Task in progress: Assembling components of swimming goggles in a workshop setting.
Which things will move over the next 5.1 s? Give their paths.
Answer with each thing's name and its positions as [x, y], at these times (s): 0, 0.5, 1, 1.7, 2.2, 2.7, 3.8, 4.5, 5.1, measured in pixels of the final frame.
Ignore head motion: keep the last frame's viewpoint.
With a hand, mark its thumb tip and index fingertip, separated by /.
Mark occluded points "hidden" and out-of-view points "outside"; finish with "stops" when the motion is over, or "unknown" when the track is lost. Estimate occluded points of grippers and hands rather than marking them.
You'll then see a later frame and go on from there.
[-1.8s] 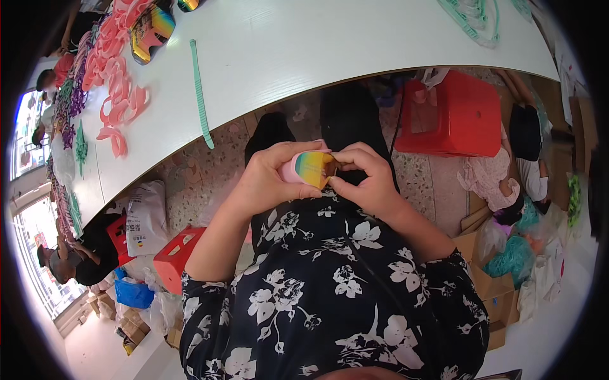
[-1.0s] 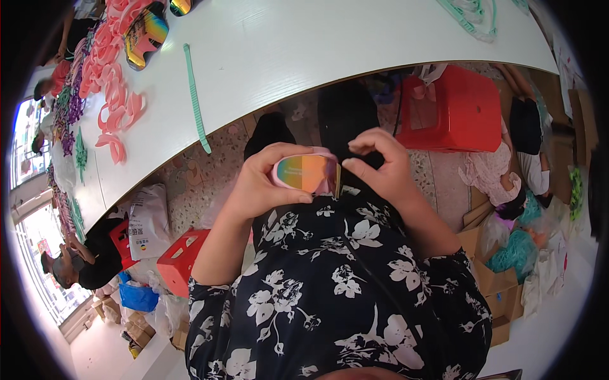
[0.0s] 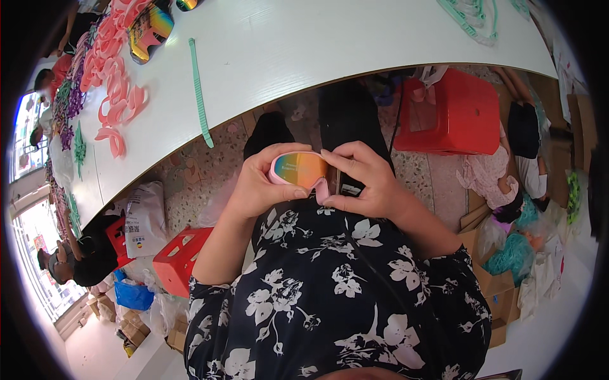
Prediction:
rainbow mirrored goggle lens: [316, 171] [315, 167] [326, 175] [318, 173] [313, 169] [311, 162] [312, 143] [327, 155] [327, 153]
pink silicone goggle gasket: [312, 175] [313, 173] [325, 184] [317, 176] [313, 175] [313, 167] [313, 148] [329, 161] [328, 159]
left hand: [307, 196]/[304, 149] [308, 195]/[306, 148] [323, 193]/[315, 157] [310, 183]/[301, 154] [302, 178]/[292, 152] [300, 175]/[287, 149] [312, 160]/[288, 141] [329, 176]/[302, 151] [335, 178]/[302, 148]
right hand: [328, 197]/[324, 157] [329, 194]/[331, 160] [340, 195]/[331, 157] [357, 149]/[335, 153] [357, 164]/[341, 158] [355, 160]/[335, 147] [327, 200]/[331, 146] [333, 168]/[330, 148] [325, 167]/[327, 150]

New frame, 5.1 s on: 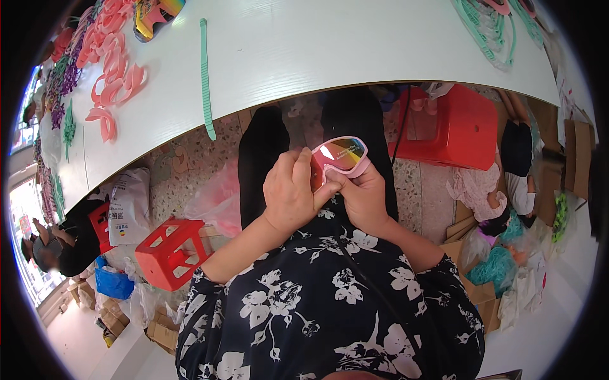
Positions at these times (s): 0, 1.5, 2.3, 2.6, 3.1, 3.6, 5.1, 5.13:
rainbow mirrored goggle lens: [333, 157] [335, 177] [329, 175] [336, 150] [308, 148] [313, 156] [325, 166] [327, 168]
pink silicone goggle gasket: [334, 163] [333, 183] [328, 180] [326, 157] [296, 153] [302, 163] [314, 175] [315, 175]
left hand: [339, 183]/[308, 149] [328, 189]/[317, 164] [297, 150]/[305, 147] [299, 181]/[299, 162] [320, 159]/[319, 142] [322, 171]/[325, 158] [334, 186]/[341, 173] [336, 187]/[343, 173]
right hand: [331, 172]/[333, 153] [331, 185]/[338, 163] [332, 194]/[340, 161] [338, 170]/[348, 150] [318, 187]/[332, 145] [308, 174]/[307, 144] [350, 187]/[348, 172] [351, 184]/[349, 169]

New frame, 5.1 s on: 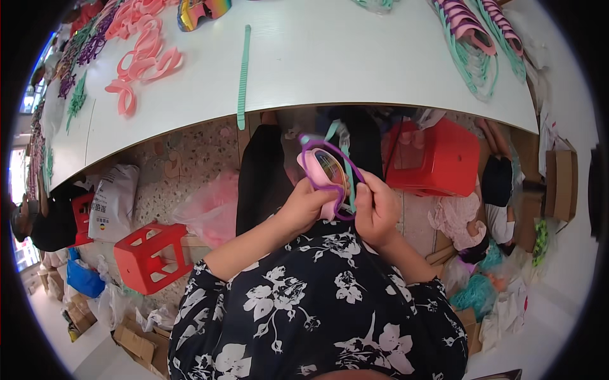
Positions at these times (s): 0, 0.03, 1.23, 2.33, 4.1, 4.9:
rainbow mirrored goggle lens: [332, 171] [333, 173] [326, 157] [359, 182] [362, 186] [355, 181]
pink silicone goggle gasket: [322, 178] [323, 178] [325, 162] [357, 184] [360, 185] [352, 180]
purple goggle frame with green strap: [333, 173] [335, 172] [325, 158] [358, 183] [362, 183] [355, 178]
left hand: [339, 188]/[344, 180] [341, 189]/[346, 180] [333, 189]/[334, 179] [361, 183]/[360, 163] [355, 175]/[354, 174] [343, 192]/[338, 187]
right hand: [356, 186]/[356, 173] [357, 184]/[357, 170] [358, 163]/[359, 158] [371, 189]/[372, 180] [374, 176]/[372, 175] [358, 192]/[368, 177]

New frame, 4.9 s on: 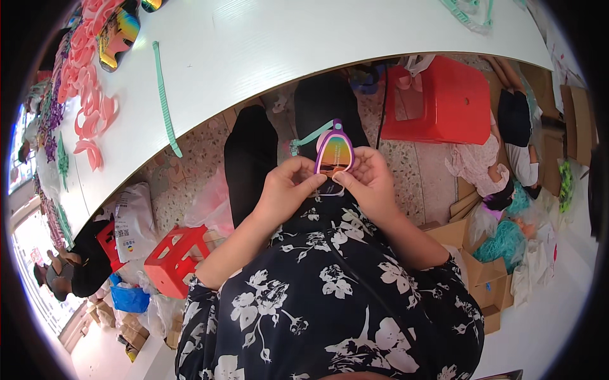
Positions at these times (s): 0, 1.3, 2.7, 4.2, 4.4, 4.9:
rainbow mirrored goggle lens: [334, 161] [323, 148] [339, 181] [331, 164] [326, 157] [311, 171]
pink silicone goggle gasket: [330, 161] [321, 148] [339, 181] [323, 163] [320, 158] [313, 178]
purple goggle frame with green strap: [333, 158] [322, 150] [338, 171] [328, 163] [326, 159] [312, 176]
left hand: [322, 177]/[316, 172] [289, 149]/[277, 137] [330, 164]/[329, 160] [319, 173]/[313, 172] [325, 173]/[307, 163] [307, 182]/[299, 147]
right hand: [339, 175]/[349, 154] [347, 161]/[336, 125] [345, 167]/[344, 159] [334, 179]/[336, 144] [332, 167]/[327, 135] [328, 173]/[329, 153]

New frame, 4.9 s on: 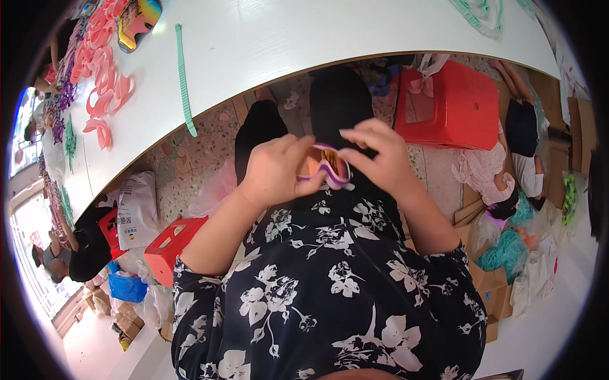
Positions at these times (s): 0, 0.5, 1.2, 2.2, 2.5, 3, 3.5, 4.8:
rainbow mirrored goggle lens: [324, 161] [323, 159] [336, 166] [336, 169] [336, 171] [326, 167] [323, 188] [313, 164]
pink silicone goggle gasket: [325, 167] [324, 164] [337, 173] [335, 170] [334, 171] [326, 174] [323, 193] [314, 172]
purple goggle frame with green strap: [324, 165] [323, 162] [337, 168] [335, 168] [335, 170] [326, 170] [323, 189] [314, 168]
left hand: [319, 171]/[313, 136] [324, 170]/[311, 144] [324, 191]/[320, 176] [328, 175]/[322, 157] [322, 168]/[319, 158] [318, 190]/[314, 154] [317, 216]/[312, 172] [314, 177]/[306, 148]
right hand: [340, 163]/[343, 143] [341, 184]/[343, 162] [346, 182]/[343, 157] [333, 188]/[330, 158] [329, 186]/[329, 161] [333, 185]/[334, 156] [343, 209]/[339, 168] [341, 161]/[337, 147]

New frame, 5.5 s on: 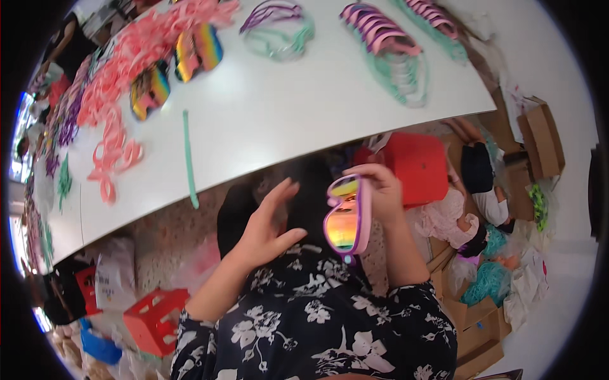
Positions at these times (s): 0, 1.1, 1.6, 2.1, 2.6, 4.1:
rainbow mirrored goggle lens: [344, 217] [401, 51] [372, 49] [372, 49] [372, 49] hidden
pink silicone goggle gasket: [358, 217] [405, 55] [378, 52] [378, 52] [378, 52] hidden
purple goggle frame with green strap: [346, 218] [400, 57] [374, 55] [374, 55] [374, 55] hidden
rainbow mirrored goggle lens: hidden [199, 61] [199, 61] [199, 61] [215, 158] [293, 218]
pink silicone goggle gasket: [125, 157] [125, 157] [125, 157] [125, 157] [135, 133] [275, 211]
left hand: [301, 230]/[287, 181] [293, 236]/[288, 219] [254, 240]/[250, 235] [144, 168]/[136, 164] [136, 145]/[139, 144] [260, 198]/[267, 205]
right hand: [355, 182]/[351, 172] [423, 64]/[433, 57] [210, 69]/[203, 57] [213, 60]/[207, 47] [218, 161]/[204, 155] [304, 228]/[307, 207]

